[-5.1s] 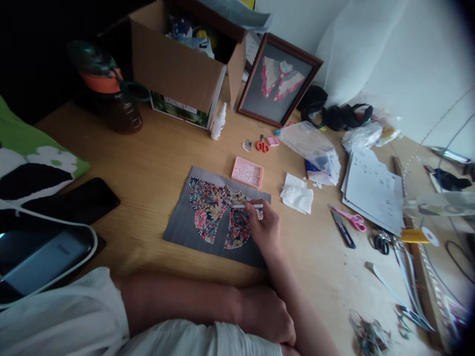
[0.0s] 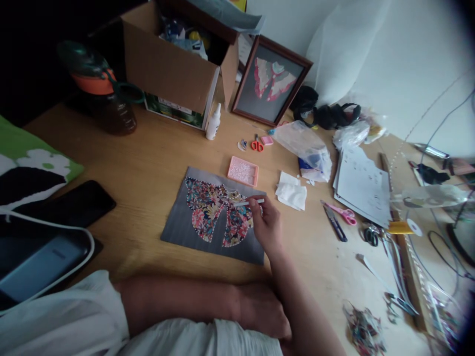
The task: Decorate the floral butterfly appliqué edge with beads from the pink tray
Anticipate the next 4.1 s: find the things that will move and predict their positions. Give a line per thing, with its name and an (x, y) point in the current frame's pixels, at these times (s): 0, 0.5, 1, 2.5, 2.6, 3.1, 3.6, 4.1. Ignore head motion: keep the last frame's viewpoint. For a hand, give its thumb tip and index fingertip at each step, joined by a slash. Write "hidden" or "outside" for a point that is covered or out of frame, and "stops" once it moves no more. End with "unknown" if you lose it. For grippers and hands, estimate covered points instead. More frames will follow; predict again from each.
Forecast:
silver metal tweezers: (248, 203) (244, 204) (244, 204) (244, 204) (244, 204) (244, 204) (261, 180) (262, 177)
right hand: (251, 199)/(247, 203) (247, 200)/(244, 205) (247, 201)/(243, 205) (247, 200)/(244, 205) (246, 200)/(243, 205) (247, 200)/(243, 205) (264, 176)/(260, 181) (262, 173)/(259, 178)

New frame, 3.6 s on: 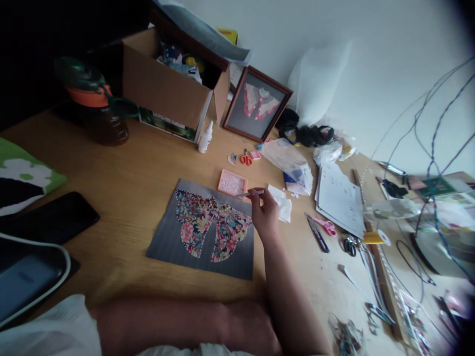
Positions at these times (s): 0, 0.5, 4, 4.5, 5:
silver metal tweezers: (250, 194) (252, 191) (234, 224) stops
right hand: (253, 190)/(249, 194) (251, 187)/(248, 191) (237, 222)/(233, 225) stops

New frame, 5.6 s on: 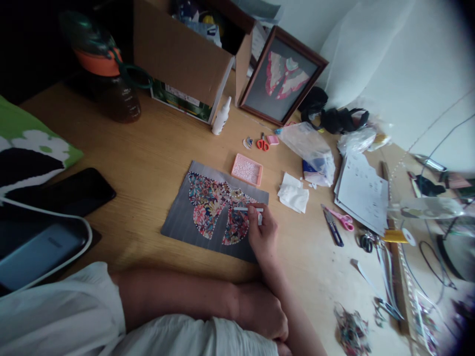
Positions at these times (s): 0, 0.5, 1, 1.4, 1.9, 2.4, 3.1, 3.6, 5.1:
silver metal tweezers: (248, 209) (248, 209) (246, 211) (246, 211) (248, 211) (272, 180) (265, 173) (269, 173) (264, 174)
right hand: (251, 208)/(247, 210) (252, 208)/(247, 210) (250, 210)/(246, 213) (249, 209)/(245, 211) (251, 209)/(247, 211) (275, 177)/(267, 182) (266, 167)/(262, 174) stops

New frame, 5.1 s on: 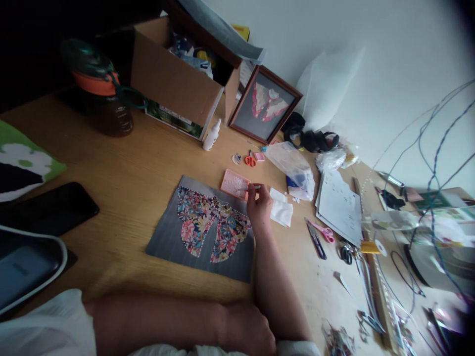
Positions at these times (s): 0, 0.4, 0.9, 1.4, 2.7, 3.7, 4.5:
silver metal tweezers: (252, 190) (254, 189) (253, 229) (240, 229) stops
right hand: (252, 184)/(248, 190) (257, 184)/(254, 190) (254, 226)/(248, 228) (243, 228)/(238, 231) stops

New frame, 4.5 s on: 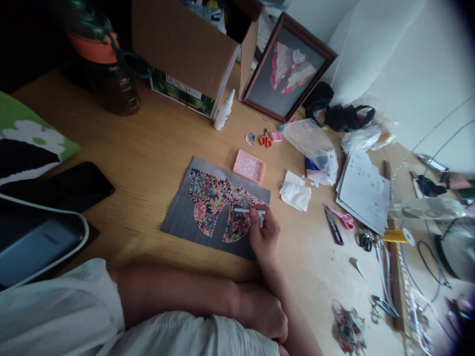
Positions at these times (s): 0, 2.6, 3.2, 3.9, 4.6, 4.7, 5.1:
silver metal tweezers: (249, 211) (275, 172) (254, 213) (249, 213) stops
left hand: outside/(262, 347) (272, 343)/(266, 336) outside/(267, 350) outside/(267, 350) outside/(266, 350) outside/(267, 350) outside/(268, 350)
right hand: (253, 210)/(249, 212) (278, 167)/(272, 174) (256, 211)/(252, 215) (252, 211)/(249, 215) stops

